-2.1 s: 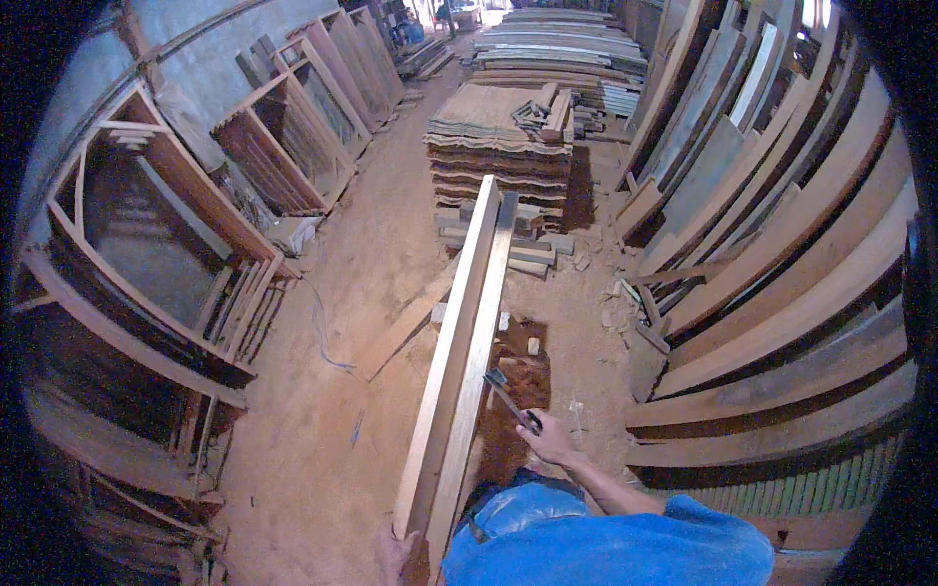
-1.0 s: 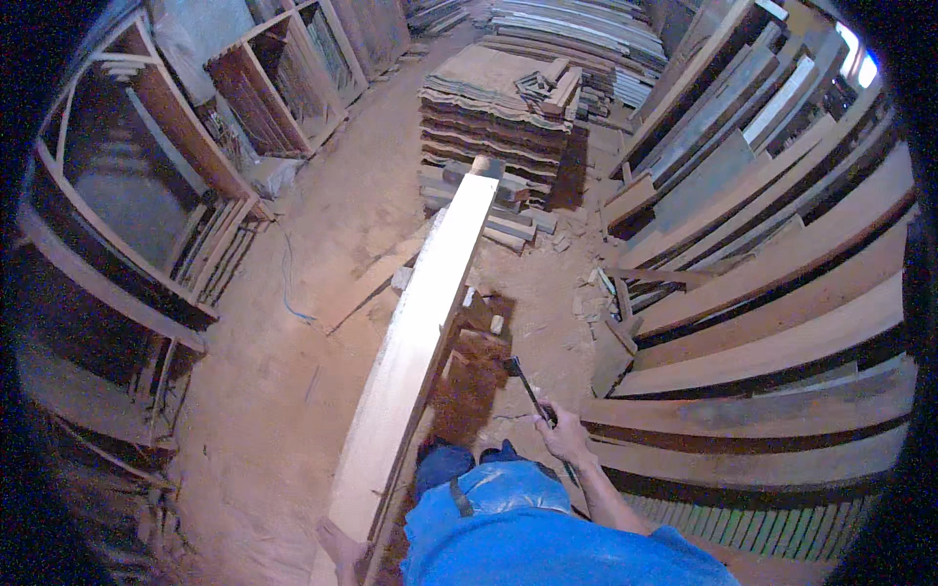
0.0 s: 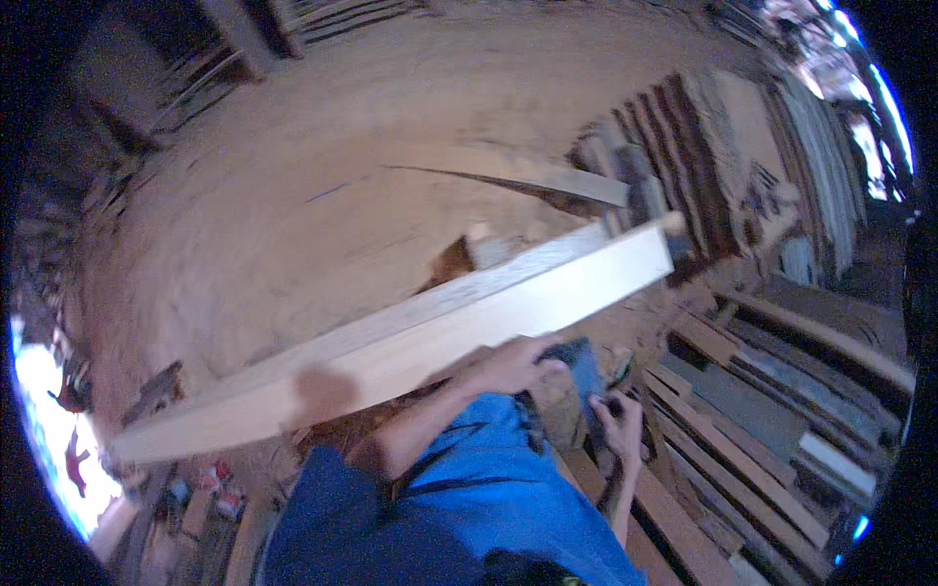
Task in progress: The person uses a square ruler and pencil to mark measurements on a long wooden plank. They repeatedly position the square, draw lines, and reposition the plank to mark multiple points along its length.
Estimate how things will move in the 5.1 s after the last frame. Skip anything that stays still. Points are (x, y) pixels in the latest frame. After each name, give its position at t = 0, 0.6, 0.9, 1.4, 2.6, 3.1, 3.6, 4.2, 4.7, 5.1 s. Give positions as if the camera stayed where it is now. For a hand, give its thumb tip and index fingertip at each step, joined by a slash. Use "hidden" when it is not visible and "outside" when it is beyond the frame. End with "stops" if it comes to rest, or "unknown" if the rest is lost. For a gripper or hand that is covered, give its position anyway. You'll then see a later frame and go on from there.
metal try square: (583, 374) (592, 274) (601, 269) (611, 269) (598, 287) (599, 288) (598, 287) (601, 280) (604, 279) (626, 272)
dark pencil: hidden (629, 343) (639, 334) (680, 331) (655, 296) (650, 295) (630, 282) (649, 302) (644, 302) (675, 310)
left hand: (564, 366)/(562, 345) (571, 243)/(562, 239) (588, 241)/(577, 249) (596, 248)/(579, 249) (578, 267)/(564, 272) (578, 269)/(564, 273) (576, 270)/(561, 273) (579, 265)/(567, 262) (584, 259)/(572, 252) (605, 250)/(593, 254)
right hand: (595, 402)/(602, 401) (619, 342)/(626, 339) (633, 330)/(634, 326) (688, 321)/(672, 333) (658, 296)/(655, 297) (651, 298)/(650, 296) (629, 280)/(636, 288) (638, 292)/(648, 304) (646, 298)/(654, 310) (678, 305)/(682, 316)

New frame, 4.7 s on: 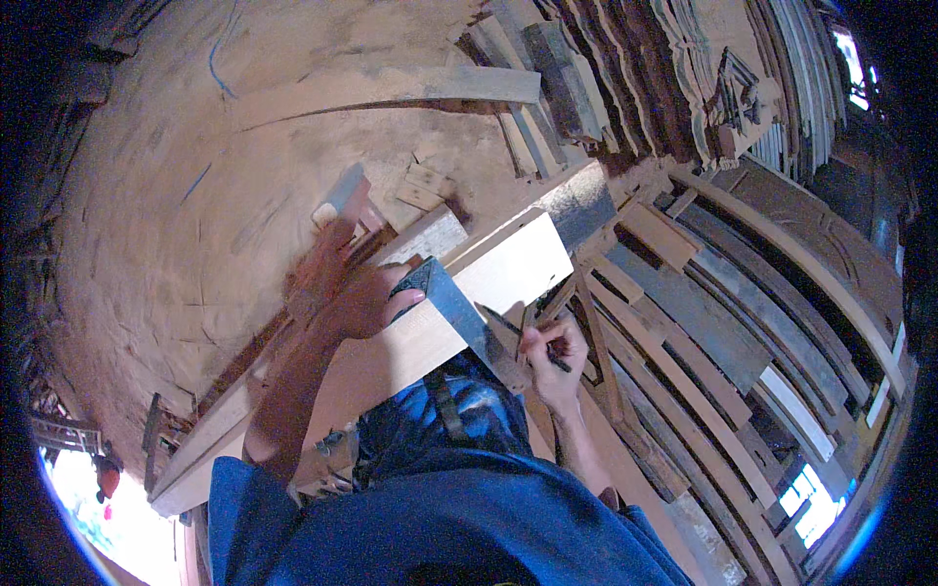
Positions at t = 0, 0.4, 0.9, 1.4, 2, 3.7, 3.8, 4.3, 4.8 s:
metal try square: (460, 311) (502, 280) (517, 260) (519, 261) (516, 260) (459, 377) (472, 391) (462, 437) (361, 474)
dark pencil: (522, 335) (574, 333) (572, 322) (566, 313) (565, 312) (548, 387) (545, 387) (561, 384) (417, 439)
left hand: (423, 294)/(414, 271) (462, 259)/(454, 254) (487, 241)/(474, 243) (487, 242)/(476, 244) (481, 243)/(467, 243) (421, 381)/(414, 371) (437, 406)/(431, 397) (461, 458)/(448, 453) (371, 488)/(359, 469)
right hand: (525, 331)/(538, 346) (579, 326)/(584, 340) (577, 321)/(582, 333) (567, 310)/(575, 323) (565, 304)/(572, 318) (545, 390)/(548, 379) (542, 394)/(541, 382) (555, 392)/(557, 386) (403, 449)/(409, 426)

